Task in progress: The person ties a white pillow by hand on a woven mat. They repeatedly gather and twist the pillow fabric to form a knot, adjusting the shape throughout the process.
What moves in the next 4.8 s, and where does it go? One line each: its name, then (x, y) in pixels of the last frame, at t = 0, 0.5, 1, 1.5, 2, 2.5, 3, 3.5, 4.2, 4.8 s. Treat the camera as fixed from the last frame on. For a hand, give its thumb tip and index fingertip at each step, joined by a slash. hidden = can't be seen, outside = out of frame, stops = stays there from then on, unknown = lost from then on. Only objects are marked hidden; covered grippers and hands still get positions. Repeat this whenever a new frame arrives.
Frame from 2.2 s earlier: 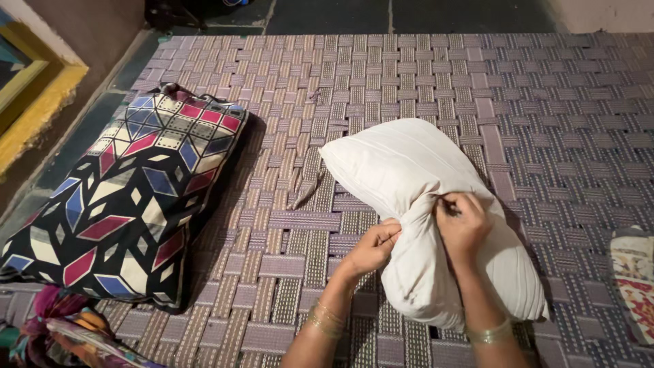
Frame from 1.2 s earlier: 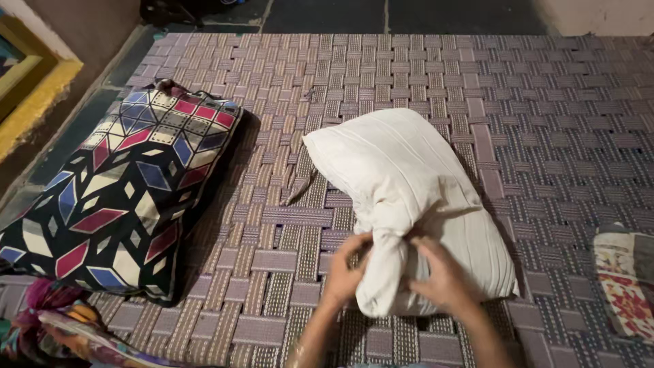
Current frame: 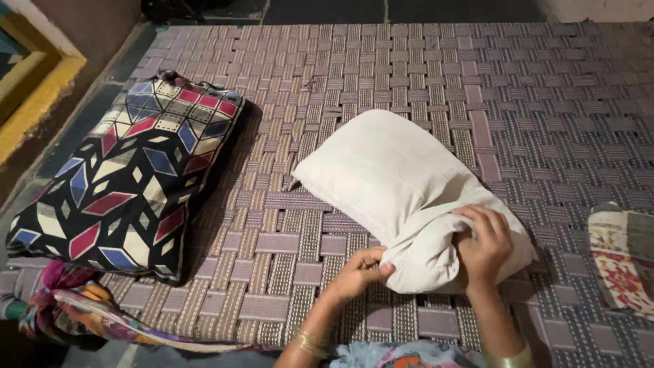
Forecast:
white pillow: (411, 200) (415, 203) (418, 197) (425, 197) (419, 190) (421, 197) (423, 199) (421, 192) stops
left hand: (392, 267)/(401, 264) (401, 243)/(399, 215) (394, 249)/(406, 242) (406, 233)/(398, 204) (397, 235)/(400, 227) (401, 226)/(404, 213) (397, 227)/(398, 220) (399, 226)/(399, 224) (404, 232)/(406, 239) (405, 238)/(405, 235)
right hand: (467, 229)/(461, 214) (444, 257)/(448, 229) (454, 224)/(459, 212) (448, 238)/(450, 206) (475, 198)/(483, 186) (443, 224)/(445, 211) (425, 246)/(432, 216) (465, 209)/(471, 201) (465, 209)/(477, 192) (472, 201)/(480, 194)

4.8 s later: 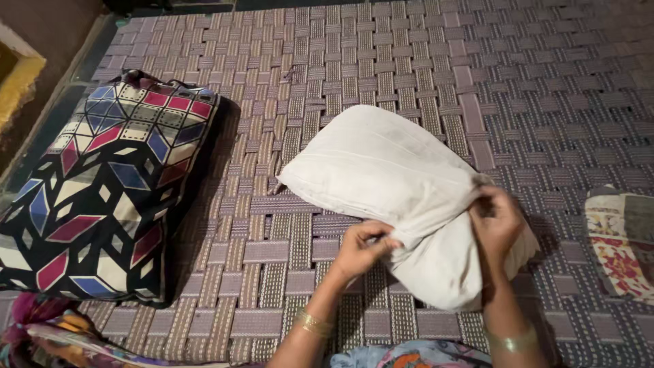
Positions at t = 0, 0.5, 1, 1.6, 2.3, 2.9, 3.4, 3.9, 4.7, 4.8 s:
white pillow: (411, 196) (412, 199) (414, 204) (414, 204) (412, 198) (415, 205) (411, 200) (412, 200) (416, 207) (419, 207)
left hand: (396, 245)/(397, 241) (397, 244)/(397, 239) (397, 240)/(396, 232) (392, 240)/(393, 226) (383, 232)/(386, 229) (390, 244)/(390, 219) (391, 240)/(392, 234) (390, 245)/(393, 231) (398, 241)/(394, 227) (398, 245)/(399, 233)
right hand: (465, 201)/(473, 193) (453, 222)/(461, 209) (431, 229)/(439, 217) (435, 234)/(440, 226) (458, 218)/(468, 200) (435, 233)/(438, 209) (456, 213)/(461, 197) (448, 208)/(452, 199) (420, 248)/(421, 229) (437, 233)/(436, 216)

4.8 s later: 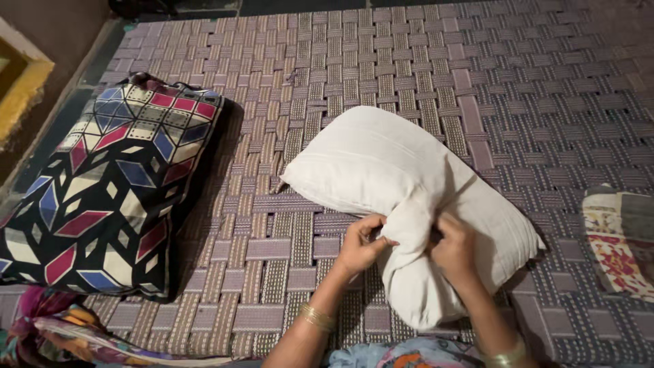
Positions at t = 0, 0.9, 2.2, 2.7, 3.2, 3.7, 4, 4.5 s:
left hand: (395, 241)/(396, 229) (399, 240)/(396, 217) (380, 223)/(379, 218) (379, 223)/(372, 216) (383, 236)/(383, 211) (395, 242)/(382, 210) (390, 224)/(378, 210) (395, 244)/(391, 225)
right hand: (434, 230)/(433, 213) (419, 239)/(419, 220) (466, 213)/(473, 197) (451, 221)/(458, 204) (441, 231)/(447, 211) (433, 237)/(438, 223) (441, 223)/(449, 210) (457, 217)/(463, 207)

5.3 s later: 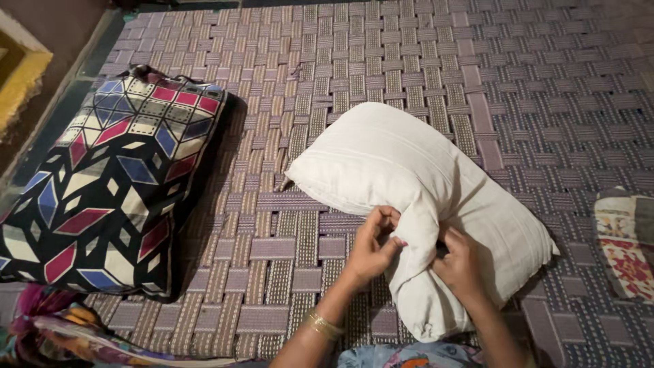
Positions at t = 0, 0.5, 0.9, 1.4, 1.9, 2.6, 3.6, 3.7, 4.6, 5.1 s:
left hand: (407, 240)/(401, 217) (399, 240)/(399, 225) (408, 237)/(399, 220) (407, 242)/(395, 216) (411, 236)/(401, 221) (400, 236)/(399, 218) (408, 239)/(406, 229) (411, 251)/(409, 236) (399, 238)/(402, 224) (404, 242)/(398, 220)
right hand: (437, 252)/(438, 230) (432, 241)/(442, 221) (427, 250)/(431, 231) (434, 245)/(438, 230) (442, 236)/(453, 216) (433, 246)/(437, 230) (433, 251)/(433, 230) (443, 238)/(450, 218) (431, 251)/(434, 230) (444, 242)/(448, 222)

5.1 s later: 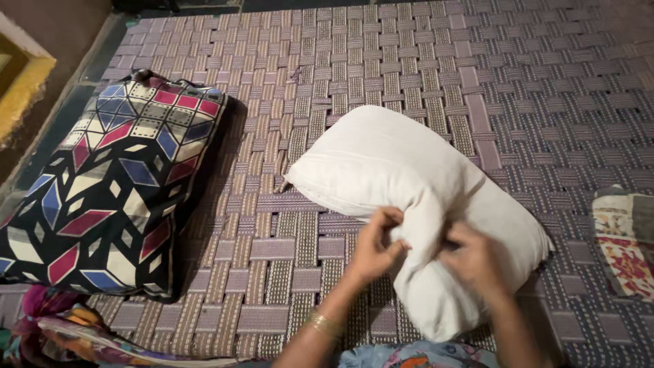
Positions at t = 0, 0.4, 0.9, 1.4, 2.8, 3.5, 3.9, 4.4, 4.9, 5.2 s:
white pillow: (421, 209) (420, 203) (421, 203) (421, 203) (424, 209) (420, 204) (423, 217) (421, 223) (382, 165) (415, 175)
left hand: (403, 243)/(398, 221) (398, 238)/(384, 222) (400, 236)/(390, 223) (399, 231)/(385, 218) (394, 235)/(391, 226) (385, 234)/(373, 227) (332, 194)/(308, 194) (327, 180)/(298, 174) (367, 12)/outside (407, 121)/(397, 103)
right hand: (443, 243)/(448, 223) (464, 227)/(473, 214) (463, 235)/(473, 215) (472, 231)/(478, 217) (460, 239)/(469, 218) (506, 229)/(516, 222) (427, 350)/(406, 285) (474, 319)/(445, 280) (487, 283)/(495, 247) (527, 271)/(536, 258)

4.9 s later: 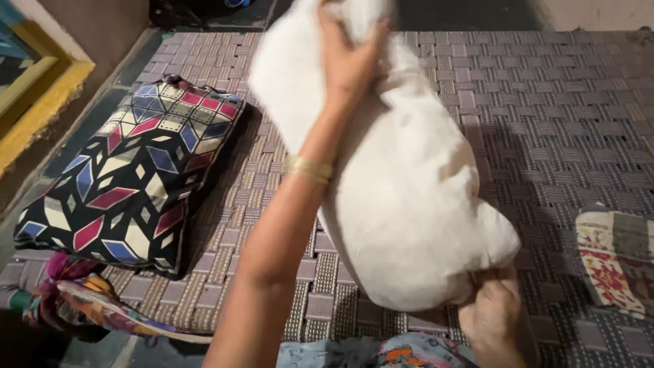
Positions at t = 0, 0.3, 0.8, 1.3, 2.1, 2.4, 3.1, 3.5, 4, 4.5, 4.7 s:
white pillow: (386, 153) (417, 169) (419, 178) (419, 183) (418, 190) (424, 215) (432, 213) (428, 201) (405, 207) (397, 213) (398, 216)
left hand: (381, 18)/outside (413, 118)/(404, 102) (401, 187)/(400, 174) (342, 181)/(338, 173) (360, 191)/(357, 184) (347, 197)/(354, 186) (386, 213)/(387, 194) (385, 194)/(391, 192) (396, 208)/(395, 194) (370, 219)/(371, 198) (387, 227)/(393, 207)
right hand: (479, 271)/(488, 238) (518, 265)/(528, 253) (462, 179)/(476, 158) (401, 182)/(409, 154) (479, 216)/(511, 192) (497, 237)/(512, 225) (400, 228)/(406, 192) (445, 190)/(458, 170) (407, 221)/(417, 191) (408, 208)/(422, 189) (412, 214)/(422, 201)

